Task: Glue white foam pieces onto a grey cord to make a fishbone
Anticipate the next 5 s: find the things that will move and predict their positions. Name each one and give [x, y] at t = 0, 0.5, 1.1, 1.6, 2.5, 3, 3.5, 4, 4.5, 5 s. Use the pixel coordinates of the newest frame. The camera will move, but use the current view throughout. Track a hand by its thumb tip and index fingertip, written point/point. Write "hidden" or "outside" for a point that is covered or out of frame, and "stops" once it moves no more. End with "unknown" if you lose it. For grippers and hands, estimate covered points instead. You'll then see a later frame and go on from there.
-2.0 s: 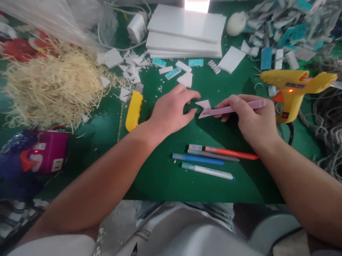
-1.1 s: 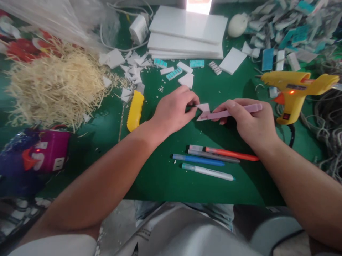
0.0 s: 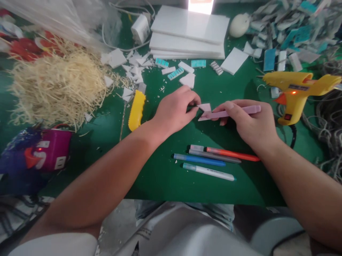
pink marker pen: [231, 112] [247, 104] [251, 103] [255, 109] [246, 114] [244, 117] [217, 134] [222, 137] stops
orange marker pen: [234, 154] [234, 154] [234, 154] [234, 154] [234, 154] [234, 154] [234, 154] [234, 154] [235, 152] [241, 140]
translucent pink marker cap: [197, 148] [197, 148] [201, 130] [204, 112] [209, 113] [206, 121] hidden hidden hidden hidden
translucent orange marker cap: [213, 150] [213, 150] [213, 150] [213, 150] [213, 150] [213, 150] [213, 150] [216, 146] [219, 141] [224, 135]
left hand: [191, 109]/[197, 107] [194, 109]/[198, 110] [189, 127]/[191, 131] [206, 112]/[208, 110] [237, 113]/[215, 114] [255, 121]/[218, 123] [213, 131]/[212, 136] [213, 143]/[203, 151] [217, 140]/[207, 146] [225, 133]/[226, 137]
right hand: [214, 100]/[215, 116] [236, 84]/[228, 106] [246, 78]/[232, 104] [259, 91]/[235, 108] [247, 105]/[229, 110] [239, 112]/[223, 117] [291, 63]/[254, 102] [263, 79]/[245, 99] [254, 81]/[241, 101] [266, 86]/[239, 105]

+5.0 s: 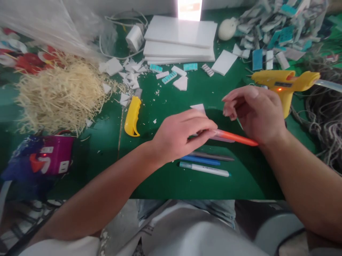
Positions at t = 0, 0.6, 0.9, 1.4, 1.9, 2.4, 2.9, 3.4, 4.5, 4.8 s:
orange marker pen: [232, 137] [221, 120] [228, 112] [257, 87] [251, 104] [234, 106] [233, 106] [232, 106] [232, 113] [227, 113]
fishtail-shaped foam piece: [199, 108] [199, 108] [199, 108] [199, 108] [201, 111] [199, 116] stops
translucent orange marker cap: [214, 132] [205, 119] [199, 112] hidden hidden hidden hidden hidden hidden hidden
left hand: [214, 130]/[216, 134] [210, 122]/[209, 123] [198, 109]/[197, 112] [185, 108]/[174, 107] [195, 119]/[193, 106] [193, 121]/[194, 111] [194, 121]/[194, 111] [193, 121]/[194, 110] stops
right hand: [242, 86]/[226, 104] [206, 122]/[207, 126] [206, 116]/[209, 117] [245, 87]/[232, 83] [251, 75]/[221, 97] [209, 103]/[213, 107] [209, 100]/[216, 110] [208, 101]/[216, 110] [207, 109]/[213, 116] [204, 110]/[209, 117]

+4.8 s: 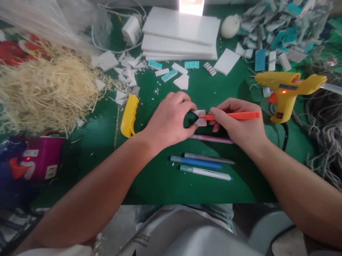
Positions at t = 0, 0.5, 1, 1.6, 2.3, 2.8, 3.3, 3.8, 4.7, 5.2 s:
orange marker pen: [231, 116] [230, 116] [230, 116] [239, 115] [237, 115] [236, 115] [244, 116] [240, 116] stops
right hand: [207, 111]/[213, 119] [207, 111]/[211, 120] [206, 112]/[211, 120] [213, 108]/[218, 119] [213, 109]/[218, 118] [214, 108]/[219, 118] [215, 109]/[222, 120] [215, 110]/[220, 121] stops

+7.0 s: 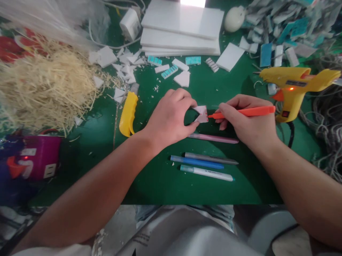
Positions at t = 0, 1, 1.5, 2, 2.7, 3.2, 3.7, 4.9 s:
orange marker pen: [242, 112] [240, 107] [241, 105] [239, 106] [238, 106] [238, 105] stops
left hand: [193, 119]/[194, 109] [192, 119]/[194, 108] [194, 120]/[195, 106] [193, 121]/[192, 106] [200, 122]/[191, 112] [200, 122]/[192, 112] [189, 115]/[191, 108] [187, 114]/[188, 106]
right hand: [214, 106]/[221, 116] [213, 100]/[219, 110] [213, 98]/[219, 106] [215, 96]/[217, 104] [216, 98]/[215, 105] [218, 95]/[218, 102] [217, 95]/[218, 103] [220, 98]/[219, 104]

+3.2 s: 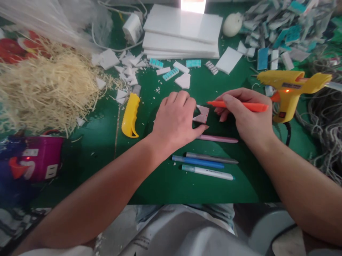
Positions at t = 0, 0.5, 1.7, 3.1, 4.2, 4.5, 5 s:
left hand: [200, 123]/[192, 113] [190, 116]/[192, 109] [187, 115]/[189, 107] stops
right hand: [218, 97]/[218, 103] [217, 97]/[218, 104] [220, 99]/[219, 105] [221, 100]/[221, 108] [222, 104]/[218, 110] [223, 103]/[220, 110] [218, 102]/[215, 109]

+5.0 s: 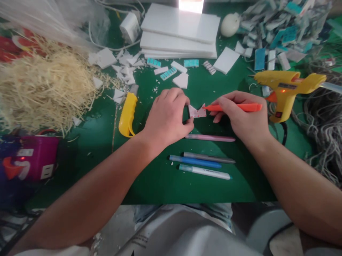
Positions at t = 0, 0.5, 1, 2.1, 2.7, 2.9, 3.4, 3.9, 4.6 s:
left hand: [184, 115]/[188, 108] [184, 116]/[187, 108] [184, 115]/[187, 108] [188, 116]/[188, 108] [185, 116]/[186, 106] [186, 116]/[187, 107] [187, 116]/[188, 109] [191, 118]/[192, 106] [189, 118]/[192, 108]
right hand: [215, 102]/[212, 109] [215, 102]/[211, 108] [216, 103]/[213, 110] [219, 103]/[215, 110] [214, 104]/[215, 108] [212, 105]/[215, 108] [216, 96]/[222, 102] [216, 94]/[221, 102] [217, 96]/[219, 105]

